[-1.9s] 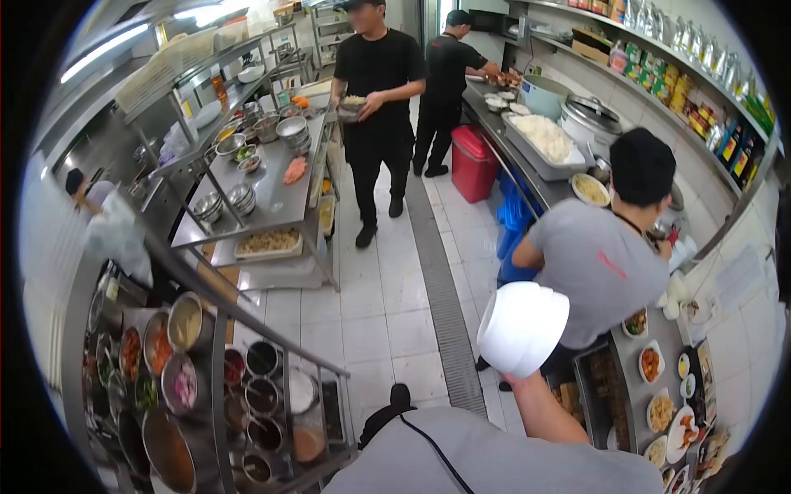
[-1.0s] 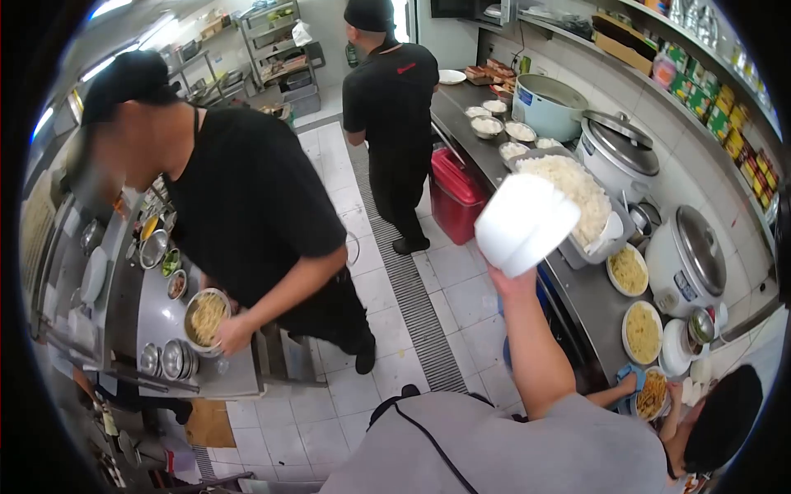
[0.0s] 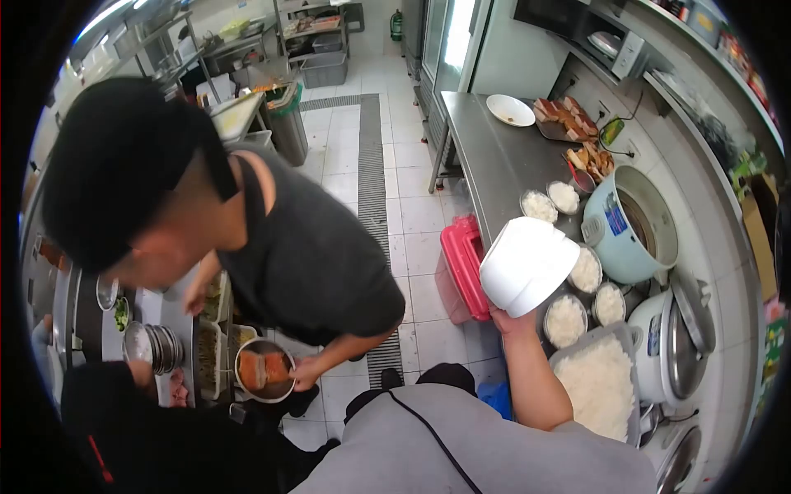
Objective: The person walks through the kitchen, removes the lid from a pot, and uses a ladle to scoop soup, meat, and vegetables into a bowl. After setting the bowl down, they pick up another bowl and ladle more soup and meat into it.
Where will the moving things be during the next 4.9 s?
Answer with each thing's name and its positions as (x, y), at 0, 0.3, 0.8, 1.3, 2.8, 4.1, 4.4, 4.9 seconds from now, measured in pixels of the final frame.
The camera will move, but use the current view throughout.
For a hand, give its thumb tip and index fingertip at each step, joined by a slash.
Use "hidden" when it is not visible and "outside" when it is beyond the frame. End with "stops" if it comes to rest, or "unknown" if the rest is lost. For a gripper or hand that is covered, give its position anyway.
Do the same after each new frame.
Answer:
white bowl stack: (529, 266) (496, 191) (447, 103) (435, 70) (341, 5) (227, 31) (206, 48) (164, 72)
right hand: (530, 269)/(512, 255) (495, 187)/(479, 178) (444, 109)/(432, 106) (437, 73)/(428, 72) (340, 7)/(336, 9) (228, 32)/(225, 35) (207, 48)/(205, 51) (165, 73)/(163, 76)

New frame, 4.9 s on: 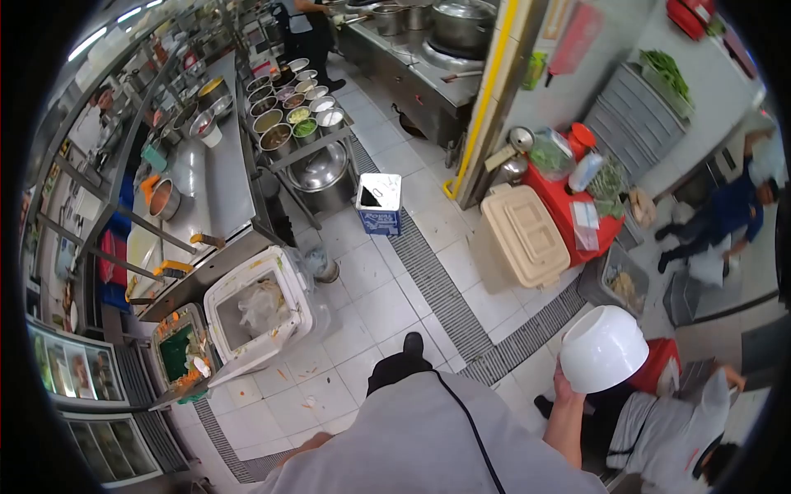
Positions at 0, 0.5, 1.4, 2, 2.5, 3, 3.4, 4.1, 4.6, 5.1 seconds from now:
white bowl stack: (603, 350) (576, 212) (478, 90) (474, 102) (443, 92) (455, 85) (460, 76) stops
white bowl: hidden hidden hidden hidden hidden hidden (471, 66) (493, 76) stops
left hand: (339, 433)/(335, 434) (363, 240)/(357, 235) (374, 198)/(365, 200) (366, 220)/(357, 224) (401, 73)/(399, 78) (443, 73)/(437, 72) (460, 63)/(459, 64) (478, 25)/(481, 25) outside outside
right hand: (596, 351)/(588, 338) (569, 215)/(560, 207) (480, 76)/(464, 72) (476, 91)/(463, 93) (448, 85)/(449, 87) (458, 86)/(468, 87) (469, 69)/(476, 83) (466, 81)/(478, 86) (462, 84)/(476, 89) (449, 78)/(462, 85)

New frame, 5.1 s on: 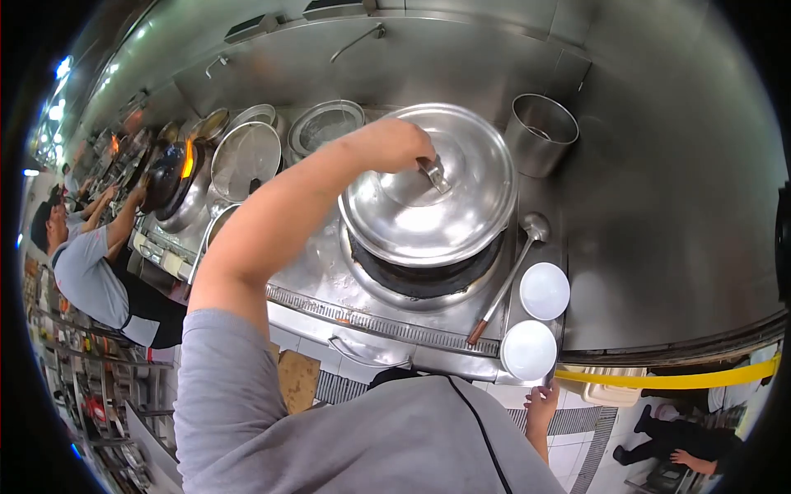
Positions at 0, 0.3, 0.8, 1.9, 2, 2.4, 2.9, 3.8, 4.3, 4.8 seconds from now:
white bowl: hidden hidden hidden (529, 349) (529, 349) (532, 341) (386, 338) (335, 320) (324, 330) (322, 325)
large steel pot lid: (428, 185) (377, 179) (317, 274) (322, 262) (323, 257) (317, 253) stops
steel ladle with wooden handle: (509, 279) (509, 279) (509, 279) (509, 279) (509, 279) (509, 279) (515, 268) (505, 191) (456, 218) (457, 170)
left hand: (415, 167)/(425, 158) (312, 179)/(323, 161) (279, 278)/(280, 263) (311, 257)/(308, 241) (315, 261)/(310, 243) (426, 319)/(422, 298) (368, 352)/(369, 330) (314, 335)/(321, 315) (307, 344)/(312, 324) (304, 339)/(308, 319)
right hand: (534, 387)/(551, 377) (534, 395)/(551, 386) (527, 395)/(540, 386) (542, 366)/(548, 367) (547, 364)/(553, 362) (553, 351)/(560, 342) (473, 315)/(498, 296) (515, 290)/(524, 257) (471, 287)/(469, 246) (491, 229)/(482, 190)

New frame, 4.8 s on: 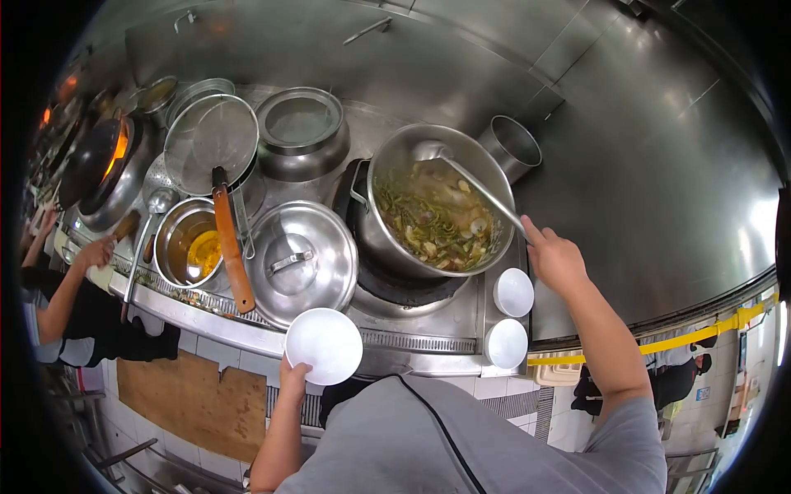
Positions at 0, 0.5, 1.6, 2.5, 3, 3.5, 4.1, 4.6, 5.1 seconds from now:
white bowl: (324, 346) (330, 356) (328, 343) (320, 342) (345, 288) (435, 207) (425, 208) (314, 300) (304, 322)
steel ladle with wooden handle: (476, 188) (471, 202) (492, 244) (491, 251) (517, 241) (533, 255) (514, 236) (485, 249) (484, 252)
left hand: (308, 365)/(303, 341) (314, 375)/(309, 351) (312, 364)/(308, 338) (291, 344)/(299, 335) (298, 292)/(313, 278) (405, 188)/(407, 193) (387, 202)/(395, 205) (271, 315)/(284, 298) (267, 339)/(280, 322)
right hand: (535, 248)/(530, 216) (506, 224)/(496, 206) (519, 268)/(508, 265) (523, 284)/(511, 278) (572, 286)/(551, 279) (609, 338)/(584, 311) (567, 341)/(575, 299) (529, 299)/(521, 275) (534, 286)/(518, 275)

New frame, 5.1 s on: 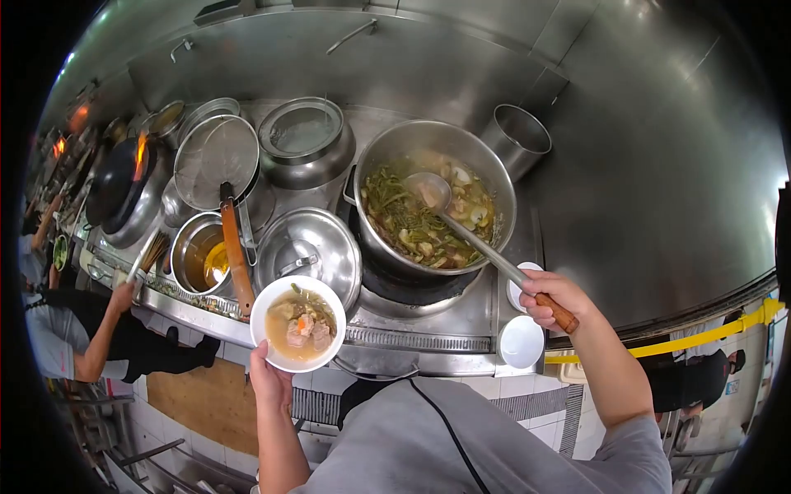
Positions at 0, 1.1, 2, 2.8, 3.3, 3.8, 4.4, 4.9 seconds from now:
white bowl: (298, 324) (312, 309) (312, 306) (317, 304) (321, 291) (314, 300) stops
steel ladle with wooden handle: (482, 248) (499, 245) (506, 239) (504, 234) (438, 279) (401, 324) (500, 240) (464, 252)
left hand: (262, 339)/(276, 324) (274, 320)/(289, 308) (274, 318)/(289, 305) (277, 317)/(287, 302) (280, 303)/(299, 291) (271, 311)/(290, 296) (271, 315)/(285, 296) (276, 319)/(290, 303)
right hand: (526, 284)/(511, 272) (530, 269)/(521, 268) (537, 287)/(527, 276) (546, 294)/(533, 277) (537, 384)/(515, 346) (491, 404)/(482, 360) (535, 344)/(539, 298) (515, 318)/(503, 287)

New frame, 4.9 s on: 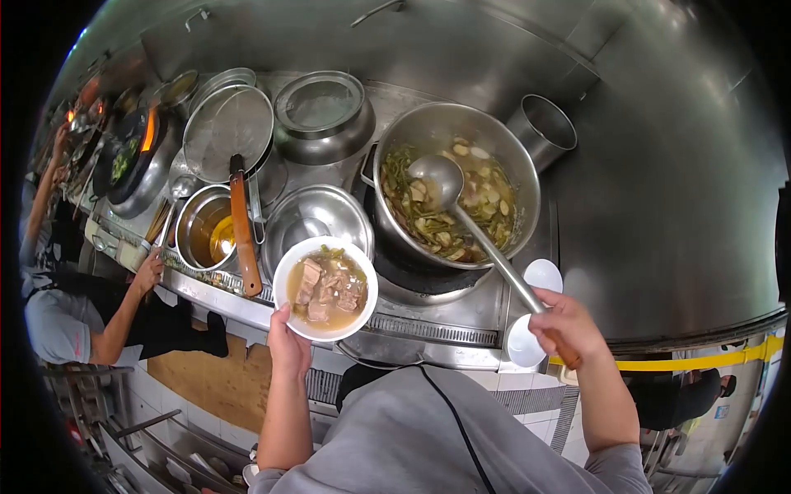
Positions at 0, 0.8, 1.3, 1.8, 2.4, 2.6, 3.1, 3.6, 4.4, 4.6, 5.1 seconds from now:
white bowl: (325, 289) (336, 287) (343, 284) (346, 277) (378, 239) (367, 246) (348, 251) (373, 237) (448, 176) (459, 172) (446, 185)
steel ladle with wooden handle: (487, 247) (488, 269) (494, 266) (533, 253) (570, 238) (526, 258) (541, 246) (619, 218) (652, 227) (590, 253) (542, 241)
left hand: (283, 303)/(298, 286) (295, 300)/(308, 283) (302, 296)/(317, 281) (300, 290)/(317, 273) (324, 245)/(346, 231) (315, 253)/(335, 238) (299, 262)/(318, 246) (322, 242)/(343, 230) (415, 169)/(426, 172) (422, 163)/(434, 165) (405, 178)/(422, 177)
right hand: (533, 321)/(522, 287) (535, 339)/(523, 311) (546, 323)/(522, 308) (589, 323)/(563, 300) (616, 321)/(596, 287) (569, 328)/(552, 301) (584, 320)/(567, 294) (673, 304)/(644, 273) (706, 361)/(678, 324) (653, 369)/(633, 323) (580, 362)/(593, 313)

